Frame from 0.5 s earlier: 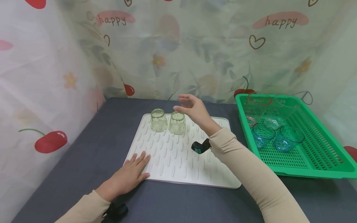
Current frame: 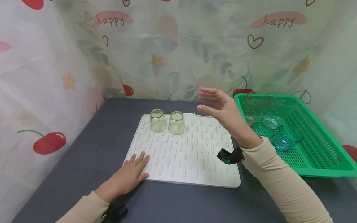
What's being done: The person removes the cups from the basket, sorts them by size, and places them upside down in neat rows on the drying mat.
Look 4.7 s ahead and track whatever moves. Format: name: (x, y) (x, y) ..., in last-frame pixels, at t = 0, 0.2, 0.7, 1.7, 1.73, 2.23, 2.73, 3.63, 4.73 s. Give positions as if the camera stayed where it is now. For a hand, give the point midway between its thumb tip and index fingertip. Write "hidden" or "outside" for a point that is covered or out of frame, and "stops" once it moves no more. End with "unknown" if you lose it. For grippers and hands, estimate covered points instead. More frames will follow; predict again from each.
blue glass cup: (263, 132) (263, 132) (263, 132) (263, 132) (263, 132) (263, 132) (261, 134) (262, 128) (239, 115)
right hand: (199, 99) (218, 97) (260, 94) (258, 114) (258, 115) (256, 123) (255, 130) (257, 122) (239, 112)

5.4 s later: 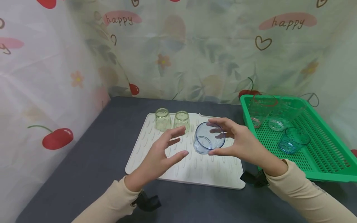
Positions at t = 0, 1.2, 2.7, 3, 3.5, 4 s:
blue glass cup: (209, 138) (200, 151) (197, 147) (196, 148) (203, 144) (209, 133)
left hand: (187, 139) (195, 148) (191, 145) (191, 146) (182, 143) (165, 149)
right hand: (207, 136) (198, 149) (196, 152) (198, 152) (208, 142) (212, 126)

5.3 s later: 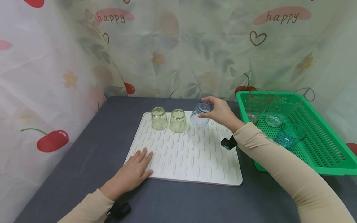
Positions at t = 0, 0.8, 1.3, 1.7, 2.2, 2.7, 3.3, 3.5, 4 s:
blue glass cup: (201, 115) (198, 122) stops
right hand: (199, 109) (195, 116) (194, 116) (194, 117) (194, 117) (194, 118) (193, 117) (193, 117) (196, 111)

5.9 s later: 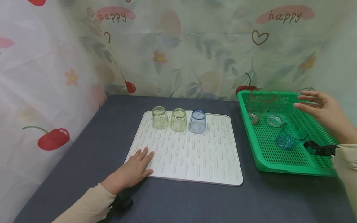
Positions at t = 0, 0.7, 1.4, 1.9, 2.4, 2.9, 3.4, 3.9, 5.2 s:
blue glass cup: (291, 136) (291, 136) (291, 136) (291, 135) (288, 130) (281, 118) (261, 112) (227, 127) (197, 155)
right hand: (291, 98) (285, 122) (286, 129) (283, 129) (282, 125) (278, 113) (260, 108) (227, 123) (196, 152)

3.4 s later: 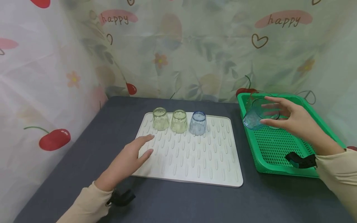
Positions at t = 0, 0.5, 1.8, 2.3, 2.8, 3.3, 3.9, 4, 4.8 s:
blue glass cup: (261, 114) (228, 127) (198, 155) (197, 156) (194, 154) (193, 152) (192, 152) (191, 152) (200, 148)
left hand: (155, 143) (171, 136) (194, 154) (192, 154) (190, 153) (188, 151) (186, 150) stops
right hand: (260, 110) (227, 125) (197, 153) (195, 154) (196, 152) (194, 155) (194, 158) (196, 158) (210, 142)

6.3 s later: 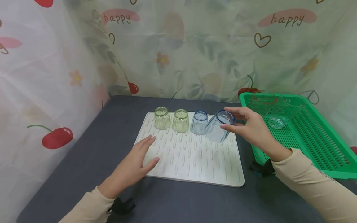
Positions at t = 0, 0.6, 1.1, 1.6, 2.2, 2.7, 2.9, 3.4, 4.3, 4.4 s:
blue glass cup: (219, 126) (222, 120) (223, 118) (222, 119) (220, 123) stops
left hand: (158, 147) (152, 155) (152, 159) (152, 161) unknown
right hand: (221, 117) (222, 112) (222, 110) (220, 111) (219, 114) (219, 115) stops

